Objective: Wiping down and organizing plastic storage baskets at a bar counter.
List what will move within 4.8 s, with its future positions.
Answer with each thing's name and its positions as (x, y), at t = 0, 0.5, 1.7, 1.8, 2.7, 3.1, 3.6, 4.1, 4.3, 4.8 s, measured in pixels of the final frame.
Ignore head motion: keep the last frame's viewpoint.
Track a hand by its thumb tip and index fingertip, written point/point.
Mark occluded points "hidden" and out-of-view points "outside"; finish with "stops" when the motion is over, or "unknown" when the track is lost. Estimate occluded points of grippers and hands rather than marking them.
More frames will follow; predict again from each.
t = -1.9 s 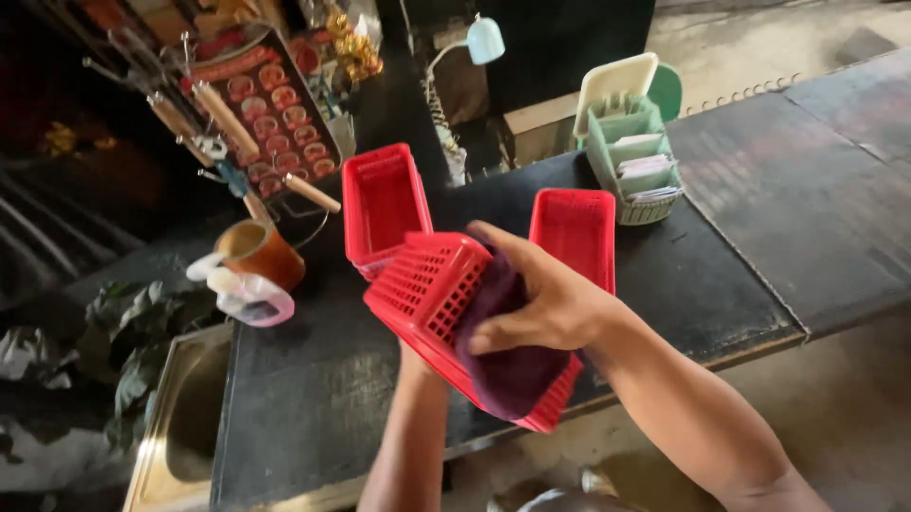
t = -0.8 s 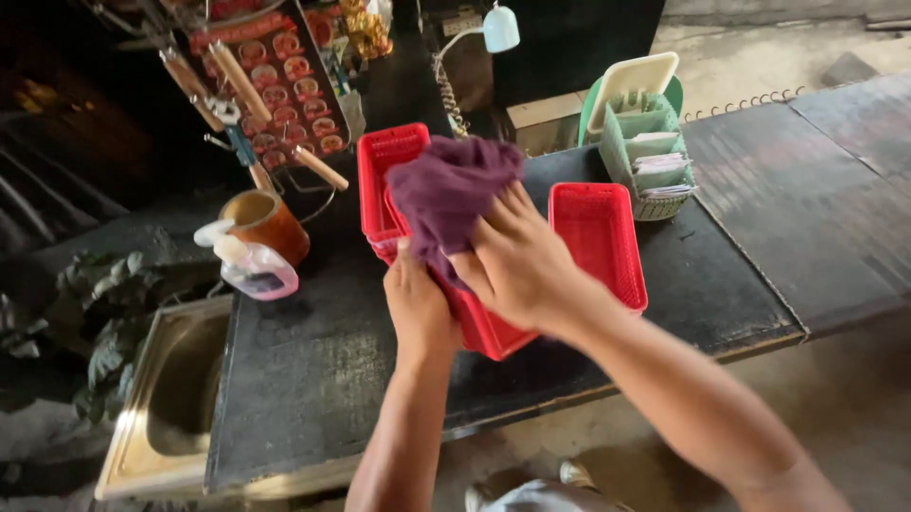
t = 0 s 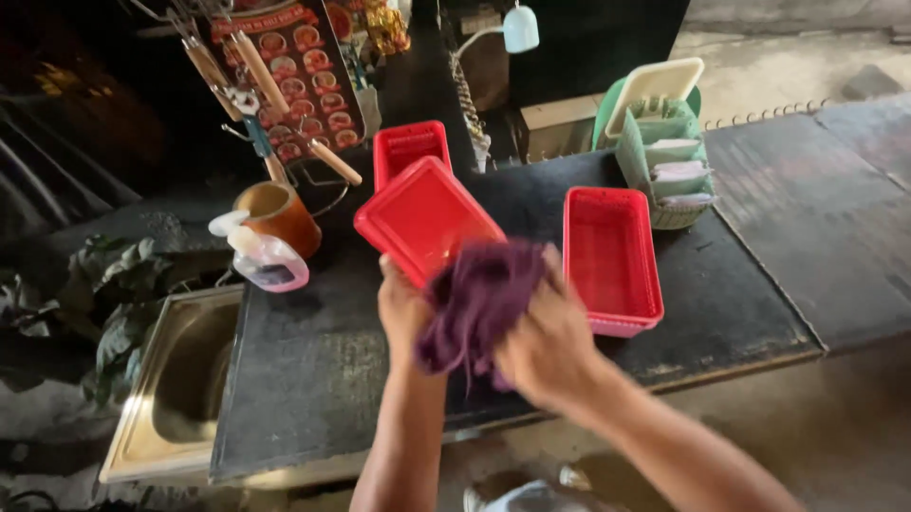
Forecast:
red plastic basket: (448, 249) (473, 273) (517, 270) (492, 273) (469, 276) (468, 296) (416, 239) (395, 155) (402, 159) (412, 166)
purple cleaning cloth: (480, 306) (561, 272) (490, 220) (477, 253) (475, 299) (482, 247) (454, 324) (397, 195) (401, 211) (408, 216)
left hand: (380, 255)/(419, 238) (438, 252)/(456, 249) (451, 276)/(495, 258) (434, 269)/(484, 250) (415, 290)/(454, 264) (425, 301)/(454, 269) (360, 240)/(410, 214) (360, 161)/(359, 166) (374, 174)/(376, 167) (384, 184)/(369, 168)
right hand: (485, 333)/(477, 294) (538, 192)/(507, 200) (489, 297)/(494, 286) (499, 321)/(498, 315) (464, 343)/(450, 338) (485, 302)/(489, 280) (475, 386)/(471, 322) (435, 214)/(426, 196) (442, 216)/(433, 207) (442, 233)/(429, 213)

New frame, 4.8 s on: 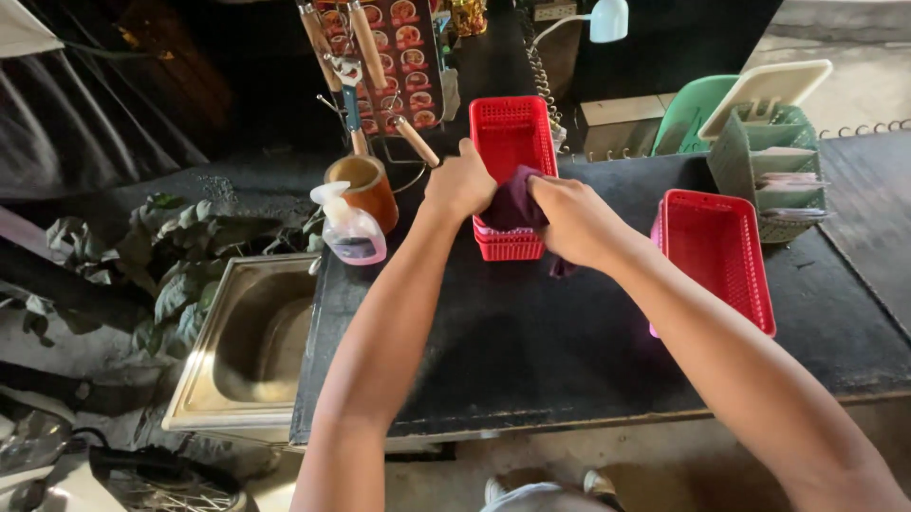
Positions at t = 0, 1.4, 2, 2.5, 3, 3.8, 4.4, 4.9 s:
red plastic basket: (512, 154) (549, 147) stops
red plastic basket: (715, 263) (692, 189) (653, 281) (658, 298) (662, 300) (709, 280) (662, 289) (629, 269)
purple cleaning cloth: (514, 205) outside (715, 157) (739, 303) (713, 313) (828, 272) (716, 277) (733, 292)
left hand: (481, 170)/(465, 152) (655, 186)/(650, 186) (639, 266)/(625, 198) (624, 268)/(644, 231) (613, 266)/(599, 309) (591, 233)/(603, 260) (587, 226)/(601, 271) (571, 222)/(596, 210)
right hand: (547, 226)/(536, 204) outside (706, 229)/(713, 190) (685, 277)/(728, 250) (710, 214)/(721, 220) (830, 203)/(799, 189) (704, 199)/(695, 194) (707, 255)/(719, 208)

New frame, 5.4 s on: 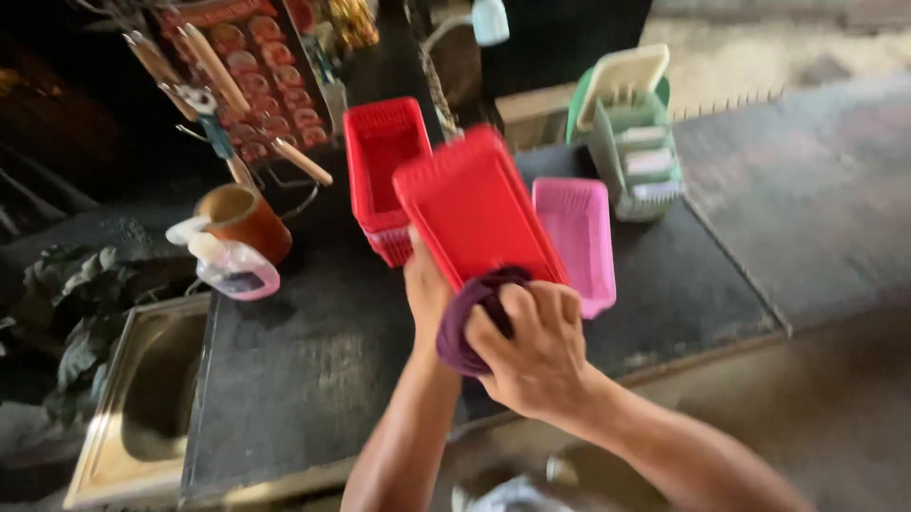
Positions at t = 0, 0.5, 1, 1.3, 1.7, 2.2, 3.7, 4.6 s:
red plastic basket: (480, 228) (455, 252) (500, 271) (536, 263) (514, 238) (506, 244) (407, 157) (407, 175)
purple cleaning cloth: (473, 320) (481, 343) (600, 278) (599, 351) (495, 318) (503, 275) (418, 187) (649, 239)
left hand: (433, 236)/(456, 242) (392, 252)/(445, 237) (468, 254)/(491, 249) (480, 245)/(507, 232) (450, 252)/(513, 239) (449, 246)/(502, 250) (371, 163)/(360, 172) (558, 275)/(544, 270)
right hand: (475, 355)/(468, 313) (495, 361)/(492, 312) (592, 231)/(591, 249) (577, 255)/(555, 237) (525, 335)/(508, 302) (504, 322)/(501, 291) (395, 202)/(432, 181) (673, 201)/(673, 203)

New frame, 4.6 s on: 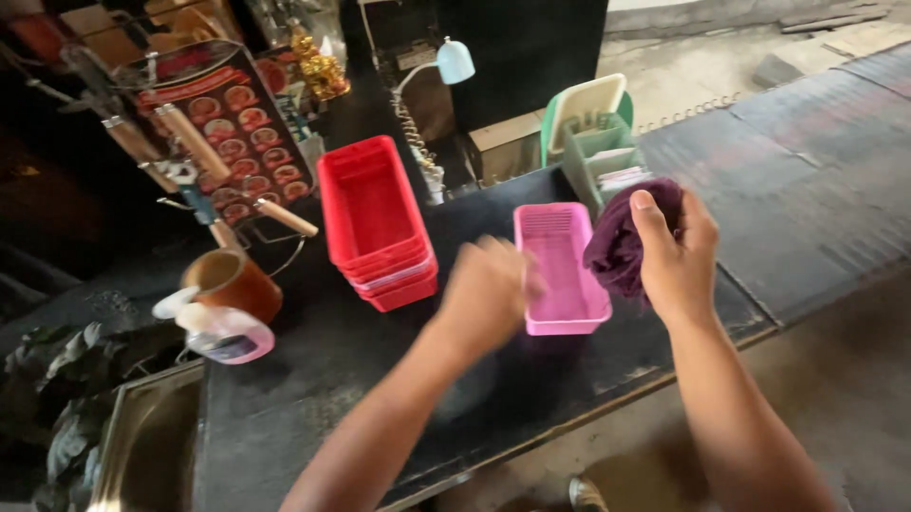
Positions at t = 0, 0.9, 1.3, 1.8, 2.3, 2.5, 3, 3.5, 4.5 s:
pink plastic basket: (561, 267) (638, 283) (542, 353) (509, 385) (493, 388) (531, 376) (578, 290) (582, 282) (406, 220)
purple cleaning cloth: (623, 239) (587, 290) (591, 302) (564, 333) (554, 326) (596, 280) (581, 321) (562, 367) (492, 284)
left hand: (540, 285)/(525, 281) (601, 310)/(580, 321) (505, 345)/(511, 372) (448, 361)/(445, 394) (419, 367)/(416, 404) (474, 389)/(479, 413) (496, 322)/(520, 317) (507, 313)/(538, 312) (446, 325)/(452, 299)
right hand: (640, 198)/(641, 200) (569, 272)/(590, 286) (569, 273)/(593, 285) (543, 295)/(551, 303) (539, 297)/(523, 304) (616, 231)/(593, 242) (562, 363)/(587, 353) (576, 417)/(602, 406) (489, 301)/(476, 209)

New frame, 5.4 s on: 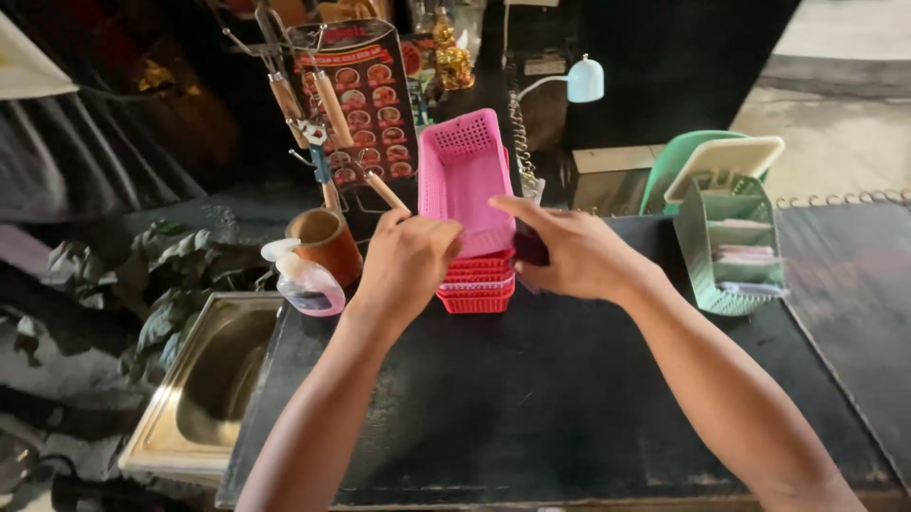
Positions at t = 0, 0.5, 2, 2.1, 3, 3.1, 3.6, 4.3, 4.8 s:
pink plastic basket: (465, 182) (481, 188) (477, 73) stops
stack of red and pink baskets: (475, 292) (494, 277) (477, 141) (478, 143) (482, 120) stops
purple cleaning cloth: (530, 246) (531, 260) (503, 139) (503, 132) (801, 249) (785, 263) (681, 277) (524, 241) (603, 245)
green divided organizer with cream lid: (729, 242) (729, 242) (729, 242) (729, 242) (723, 230) (723, 233) (635, 236) (481, 221) (461, 201)
left hand: (446, 240)/(449, 245) (469, 268)/(470, 235) (465, 123)/(461, 94) (464, 126)/(461, 96) (703, 222)/(689, 214) (707, 222)/(693, 205) (608, 243)/(600, 207) (460, 229)/(461, 197) (441, 210)/(445, 185)
right hand: (524, 270)/(495, 195) (514, 285)/(515, 220) (498, 140)/(505, 75) (499, 143)/(506, 73) (810, 213)/(808, 215) (779, 219)/(769, 222) (671, 236)/(663, 241) (508, 214)/(512, 218) (492, 215)/(490, 215)

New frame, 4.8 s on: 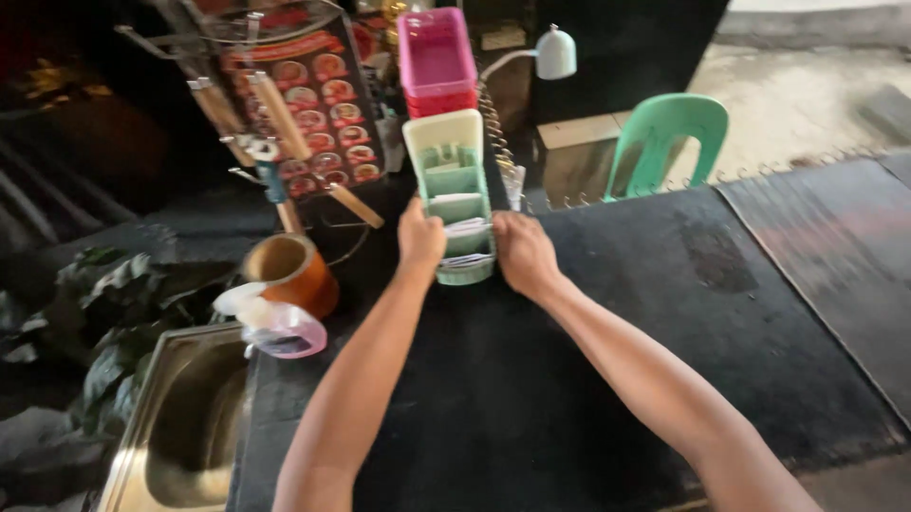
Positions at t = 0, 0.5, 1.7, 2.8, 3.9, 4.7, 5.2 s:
purple cleaning cloth: (616, 244) (692, 239) (759, 236) (692, 287) (771, 217) (782, 245) (797, 266)
green divided organizer with cream lid: (457, 210) (465, 199) (479, 199) stops
left hand: (430, 219)/(432, 190) (444, 209)/(449, 185) (718, 215)/(709, 200) (655, 194)/(648, 179) (673, 160)/(680, 141) (783, 161)/(779, 179) (761, 219)/(762, 194)
right hand: (495, 226)/(491, 224) (670, 207)/(673, 214) (838, 187)/(806, 167) (780, 323)/(779, 268) (896, 153)/(892, 139) (802, 182)/(779, 176) (831, 191)/(817, 177)

